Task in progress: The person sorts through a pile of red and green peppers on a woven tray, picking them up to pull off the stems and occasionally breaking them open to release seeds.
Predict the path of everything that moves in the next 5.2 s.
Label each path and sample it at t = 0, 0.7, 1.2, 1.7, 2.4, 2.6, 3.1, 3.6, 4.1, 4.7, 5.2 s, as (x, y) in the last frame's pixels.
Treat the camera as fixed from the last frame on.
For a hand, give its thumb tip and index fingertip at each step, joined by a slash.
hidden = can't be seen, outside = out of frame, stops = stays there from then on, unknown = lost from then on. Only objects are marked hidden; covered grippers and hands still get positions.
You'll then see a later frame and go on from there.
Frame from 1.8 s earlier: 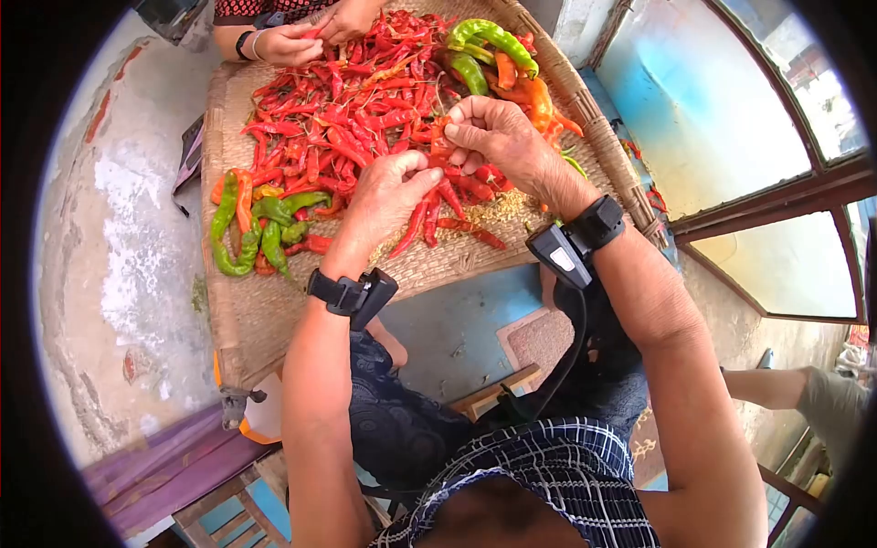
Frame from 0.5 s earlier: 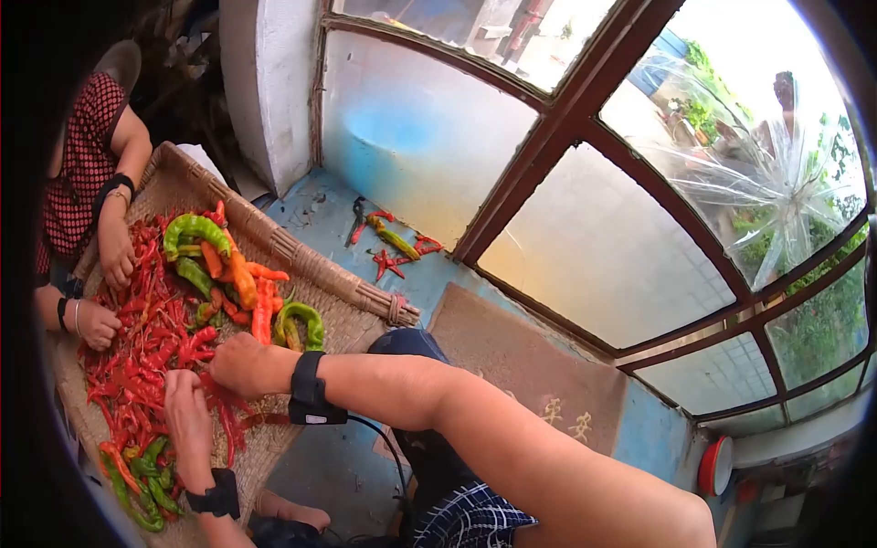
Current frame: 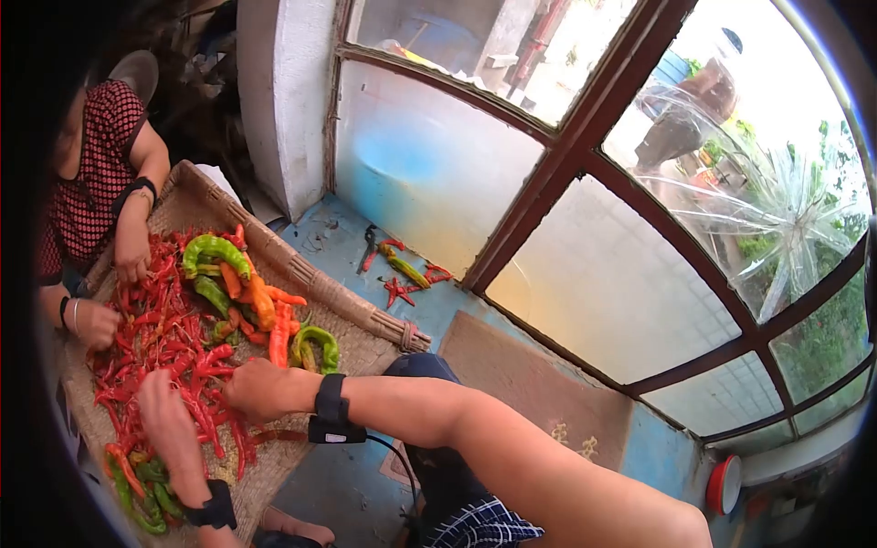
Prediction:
long glossy red chili: hidden (231, 371) (199, 377) (190, 398) hidden hidden hidden hidden hidden hidden hidden
short red chili: hidden hidden hidden hidden (204, 386) (144, 365) hidden hidden hidden hidden hidden
left hand: (169, 396)/(158, 369) (204, 403)/(197, 387) (183, 395)/(180, 386) (162, 396)/(156, 386) (218, 395)/(219, 382) (148, 386)/(143, 380) (208, 387)/(198, 373) (215, 391)/(209, 385) (151, 391)/(138, 379) (177, 402)/(164, 393) (203, 409)/(192, 403)
right hand: (251, 410)/(252, 399) (250, 422)/(244, 415) (243, 416)/(229, 402) (238, 384)/(226, 375) (210, 382)/(202, 372) (202, 364)/(193, 341) (205, 363)/(201, 343) (205, 380)/(211, 376) (207, 369)/(217, 369) (249, 417)/(243, 396) (254, 406)/(248, 393)

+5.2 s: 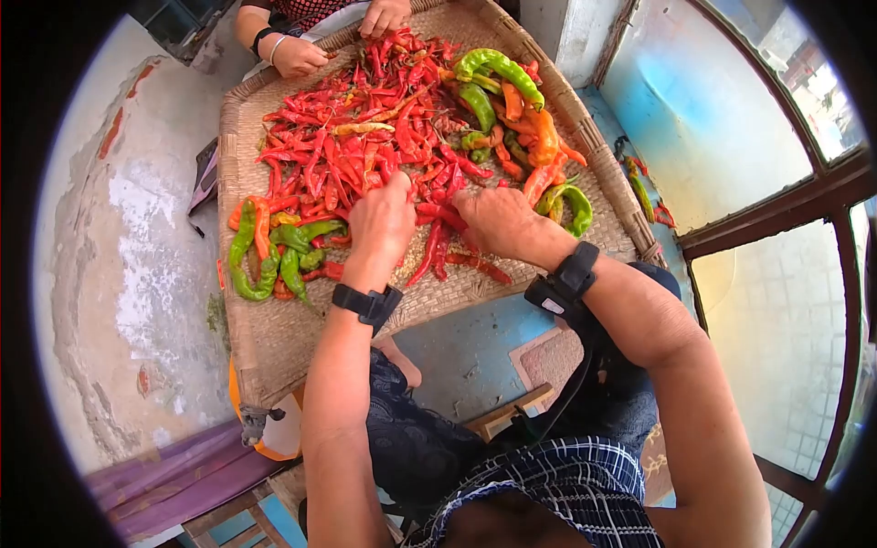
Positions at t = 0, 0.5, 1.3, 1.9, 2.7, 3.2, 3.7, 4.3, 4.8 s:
tapered red chili: hidden hidden (438, 207) (436, 151) hidden hidden hidden hidden hidden
bright red chili: hidden hidden hidden hidden (432, 190) (426, 164) hidden hidden hidden
plump red chili: hidden hidden hidden hidden hidden hidden hidden (485, 196) (398, 155)
left hand: (407, 202)/(398, 190) (432, 191)/(428, 163) (411, 233)/(395, 233) (362, 166)/(343, 145) (421, 203)/(413, 188) (408, 180)/(412, 176) (472, 238)/(474, 224) (372, 157)/(353, 131) (418, 180)/(412, 181)
right hand: (471, 225)/(472, 209) (461, 194)/(457, 186) (455, 214)/(452, 190) (455, 171)/(452, 163) (458, 216)/(455, 198) (479, 166)/(476, 152) (500, 199)/(492, 189) (490, 205)/(486, 193) (452, 181)/(461, 176)

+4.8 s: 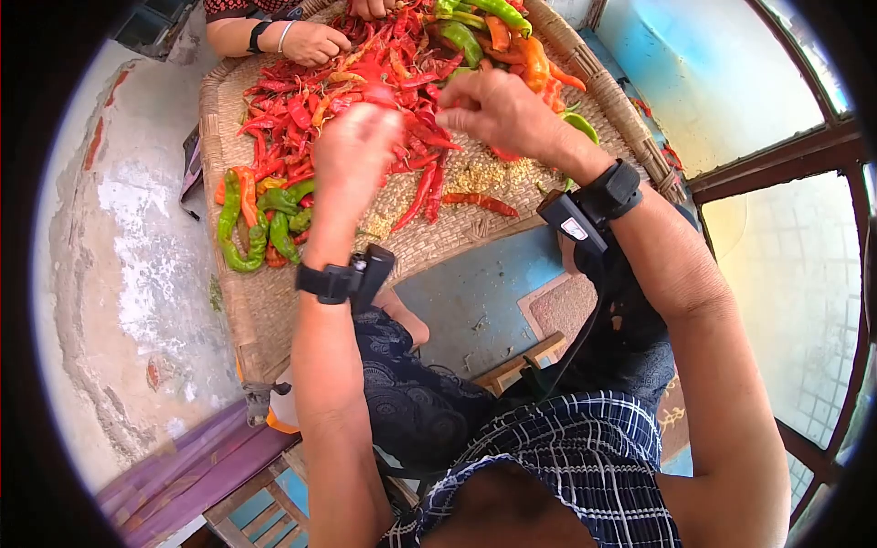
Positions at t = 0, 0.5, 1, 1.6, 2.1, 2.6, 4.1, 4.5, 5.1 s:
pale yellow wrinkled pepper: (345, 78) (345, 78) (345, 78) (345, 78) (345, 78) (345, 78) (345, 78) (388, 85) (407, 119)
mottled red-orange chili: (480, 201) (464, 199) (467, 113) hidden hidden hidden hidden hidden hidden
long thin red chili: (414, 201) (426, 183) hidden hidden hidden hidden hidden hidden hidden
left hand: (399, 118)/(395, 121) (426, 193)/(408, 189) (305, 111)/(280, 105) (329, 107)/(326, 102) (405, 133)/(408, 131) (411, 147)/(412, 116) (332, 108)/(301, 86) (372, 129)/(367, 107) (395, 121)/(395, 115)
right hand: (436, 115)/(446, 111) (471, 197)/(485, 181) (460, 109)/(464, 105) (435, 149)/(434, 137) (438, 157)/(425, 149) (444, 160)/(445, 156) (459, 96)/(450, 62) (413, 110)/(405, 83) (421, 148)/(448, 149)

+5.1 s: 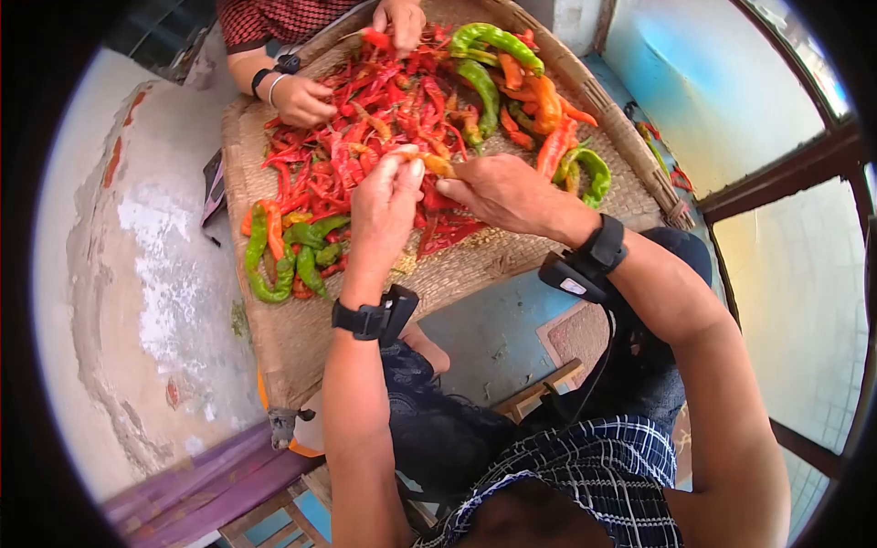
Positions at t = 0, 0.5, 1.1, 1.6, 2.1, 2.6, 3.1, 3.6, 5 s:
pale yellow wrinkled pepper: (430, 163) (435, 198) (424, 200) (420, 198) (432, 199) (430, 196) (393, 112) stops
small stubby green pepper: hidden (486, 122) (543, 58) (576, 100) stops
pointed red chili: hidden (493, 94) (493, 94) (493, 94) (487, 98) (431, 144) (429, 143) (404, 177) (404, 177)
left hand: (419, 164)/(418, 157) (413, 178)/(415, 172) (408, 178)/(393, 150) (405, 177)/(395, 151) (415, 175)/(424, 168) (428, 181)/(410, 147) (406, 156)/(408, 151) (367, 150)/(366, 142) (354, 149)/(328, 134)
right hand: (444, 190)/(469, 190) (474, 156)/(478, 149) (546, 68)/(539, 49) (504, 132)/(496, 121) (504, 134)/(502, 131) (451, 166)/(449, 145) (458, 160)/(452, 140) (485, 192)/(467, 187) (476, 204)/(479, 187)

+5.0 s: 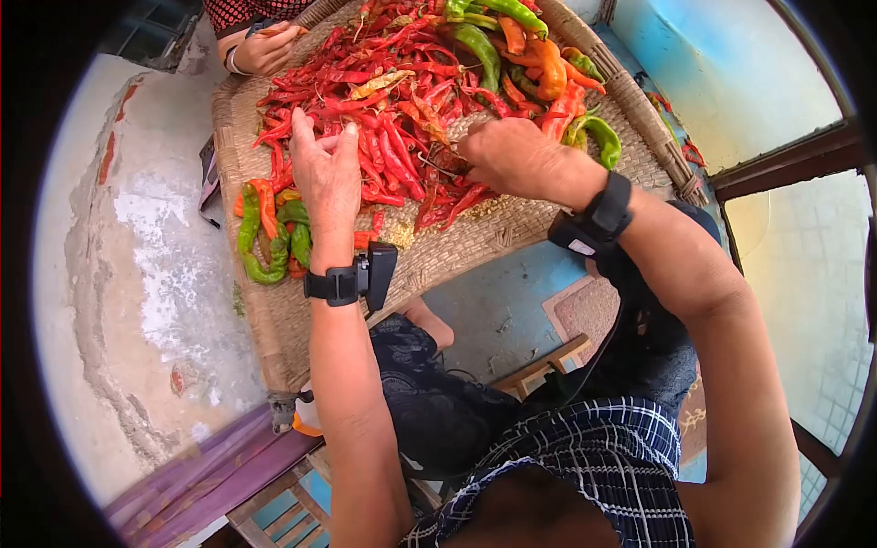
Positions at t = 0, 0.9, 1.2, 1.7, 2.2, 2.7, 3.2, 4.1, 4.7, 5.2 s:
shriveled dark red chili: (447, 158) (341, 106) hidden hidden hidden hidden hidden hidden hidden hidden
small orange-red chili: hidden hidden (429, 97) (458, 119) (438, 103) hidden hidden hidden hidden hidden
left hand: (343, 120)/(316, 106) (365, 119)/(336, 91) (419, 131)/(415, 120) (439, 136)/(438, 146) (444, 135)/(436, 123) (345, 110)/(269, 78) (348, 140)/(286, 97) (346, 141)/(292, 94) (354, 138)/(296, 90) (349, 141)/(289, 94)
right hand: (477, 173)/(480, 156) (439, 135)/(426, 121) (447, 110)/(448, 103) (473, 137)/(465, 123) (446, 130)/(450, 134) (462, 109)/(459, 35) (482, 72)/outside (477, 73)/outside stops

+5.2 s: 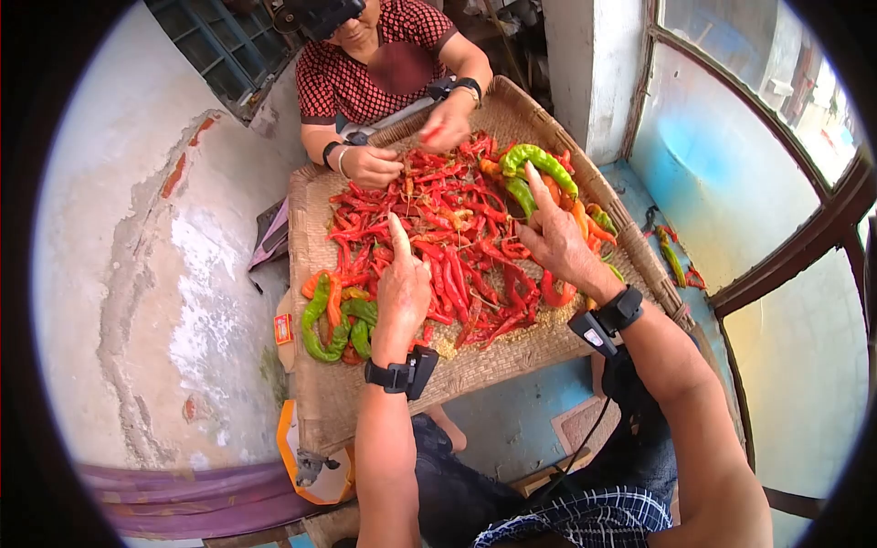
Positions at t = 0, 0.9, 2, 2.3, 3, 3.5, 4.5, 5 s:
broad red pepper: hidden hidden (488, 254) (487, 257) (477, 248) (494, 227) (412, 222) hidden
left hand: (423, 265)/(384, 215) (491, 300)/(480, 281) (498, 295)/(496, 275) (502, 291)/(506, 286) (471, 268)/(470, 251) (463, 272)/(467, 265) (420, 237)/(414, 225) (467, 263)/(468, 254)
right hand: (526, 231)/(536, 164) (487, 233)/(488, 213) (508, 280)/(508, 269) (501, 278)/(503, 277) (495, 268)/(487, 269) (503, 254)/(512, 253) (507, 261)/(504, 240) (494, 264)/(495, 236)

